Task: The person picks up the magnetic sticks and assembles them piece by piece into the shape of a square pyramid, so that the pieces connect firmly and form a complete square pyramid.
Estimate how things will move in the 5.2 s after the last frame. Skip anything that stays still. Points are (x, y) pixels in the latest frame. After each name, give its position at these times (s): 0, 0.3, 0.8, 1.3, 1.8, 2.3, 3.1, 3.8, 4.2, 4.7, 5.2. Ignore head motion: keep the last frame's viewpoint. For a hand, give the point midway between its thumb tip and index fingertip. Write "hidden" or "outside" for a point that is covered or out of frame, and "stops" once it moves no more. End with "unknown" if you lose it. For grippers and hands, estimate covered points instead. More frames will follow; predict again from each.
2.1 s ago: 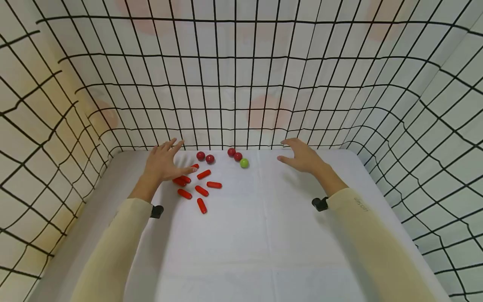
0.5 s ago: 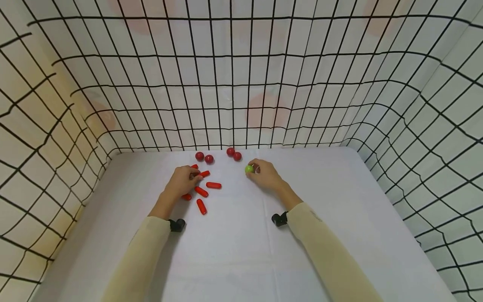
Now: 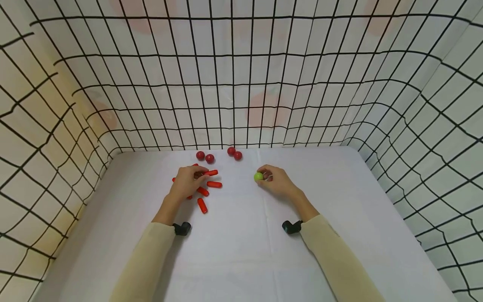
red magnetic stick: (211, 173) (225, 176) (241, 180) stops
dark red magnetic ball: (210, 159) (210, 159) (210, 159) (210, 159) (210, 159) (210, 159) (211, 161) (218, 171) (226, 179) (230, 181) (232, 181)
left hand: (213, 174) (226, 177) (241, 180) (244, 181) (243, 180) (228, 166) (217, 161) (222, 171) (230, 180) (235, 182) (237, 182)
right hand: (261, 177) (260, 178) (257, 180) (252, 181) stops

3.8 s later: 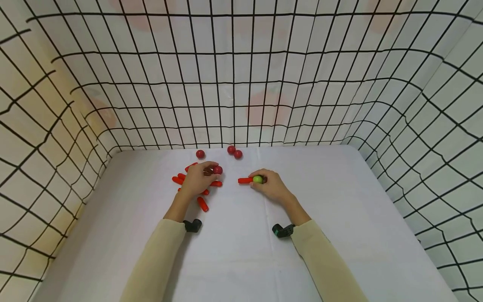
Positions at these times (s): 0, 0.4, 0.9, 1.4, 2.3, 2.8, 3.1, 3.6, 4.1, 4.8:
green magnetic ball: (258, 180) (258, 179) (258, 180) (257, 180) (261, 196) (259, 201) (257, 200) (256, 202) stops
red magnetic stick: (245, 180) (245, 181) (244, 180) (245, 181) (255, 185) (256, 189) (254, 189) (254, 191) stops
dark red magnetic ball: (218, 170) (226, 178) (231, 180) (232, 181) (249, 175) (254, 178) stops
red magnetic stick: (216, 184) hidden hidden hidden (217, 182) (222, 180) (226, 179) (235, 180) (239, 180) (241, 181)
left hand: (223, 170) (230, 179) (235, 181) (237, 181) (221, 180) (226, 180) (229, 180) (238, 181) stops

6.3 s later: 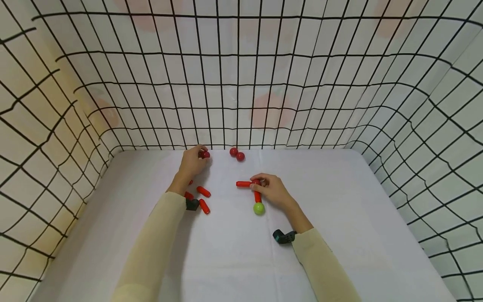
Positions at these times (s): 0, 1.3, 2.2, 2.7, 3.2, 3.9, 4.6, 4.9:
green magnetic ball: (259, 208) (260, 209) (258, 213) (245, 215) (235, 208) (234, 207) stops
red magnetic stick: (257, 196) (259, 196) (259, 200) (256, 206) (249, 206) (248, 205) stops
dark red magnetic ball: (256, 183) (256, 183) hidden hidden (263, 203) (261, 204) stops
red magnetic stick: (244, 184) (244, 185) (247, 185) (256, 188) (260, 192) stops
dark red magnetic ball: (205, 154) (231, 183) (236, 183) (250, 181) (257, 181) stops
red magnetic stick: (194, 168) (194, 168) (194, 168) (194, 168) (194, 167) (210, 169) (239, 184) (241, 183)
left hand: (211, 155) (236, 184) (235, 182) (205, 169) (198, 167) (213, 171) (240, 184) (244, 183)

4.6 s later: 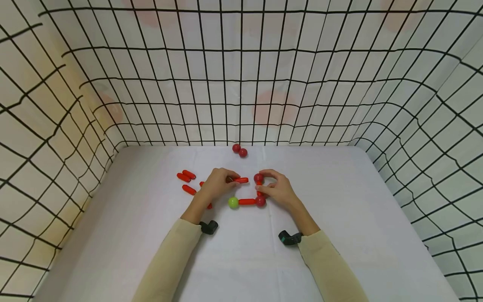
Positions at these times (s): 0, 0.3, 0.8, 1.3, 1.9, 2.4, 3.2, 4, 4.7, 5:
dark red magnetic ball: (243, 153) (243, 153) (243, 153) (243, 153) (243, 153) (243, 153) (237, 162) (233, 180) stops
left hand: (243, 181) (246, 180) (247, 179) (247, 180) (242, 161) (249, 153) (243, 163) (238, 180) (239, 181) (234, 179)

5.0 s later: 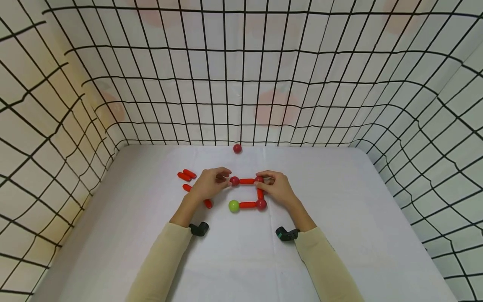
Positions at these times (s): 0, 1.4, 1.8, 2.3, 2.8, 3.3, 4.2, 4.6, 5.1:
red magnetic stick: (187, 188) (193, 186) (222, 191) (234, 193) stops
left hand: (234, 179) (201, 187) (227, 185) (236, 185) (237, 184) (237, 182) (220, 184) (211, 200) (215, 198)
right hand: (259, 180) (259, 179) (259, 179) (259, 179) (260, 179) (259, 182) (258, 191) stops

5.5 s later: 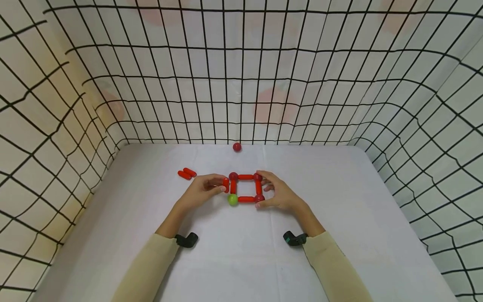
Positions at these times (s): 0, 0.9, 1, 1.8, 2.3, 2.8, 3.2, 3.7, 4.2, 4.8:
green magnetic ball: (233, 200) (234, 200) (234, 200) (254, 204) (258, 202) stops
red magnetic stick: (247, 200) (247, 199) (248, 198) (260, 193) (259, 187) stops
dark red magnetic ball: (260, 199) (260, 198) (261, 196) (263, 182) (260, 179) stops
red magnetic stick: (259, 188) (259, 187) (259, 186) (252, 178) (247, 177) stops
dark red magnetic ball: (258, 177) (258, 176) (258, 175) (240, 173) (235, 176) stops
red magnetic stick: (246, 177) (246, 176) (246, 176) (236, 183) (234, 187) (234, 188) (234, 188) (233, 188) (233, 187) hidden
dark red magnetic ball: (234, 177) (234, 176) (234, 176) (230, 192) (231, 198) stops
red magnetic stick: (233, 188) hidden hidden (241, 199) (244, 200) stops
red magnetic stick: (226, 185) (234, 190) (235, 190) (254, 195) (258, 194) stops
red magnetic stick: (205, 182) (205, 182) (205, 182) (205, 182) (205, 182) (205, 182) (205, 182) (209, 186) (227, 184) (233, 189)
left hand: (229, 184) (239, 189) (238, 189) (235, 193) (237, 198) (224, 187) (213, 187) (214, 187) (233, 184) (236, 188)
right hand: (258, 188) (260, 188) (260, 189) (268, 183) (261, 190) stops

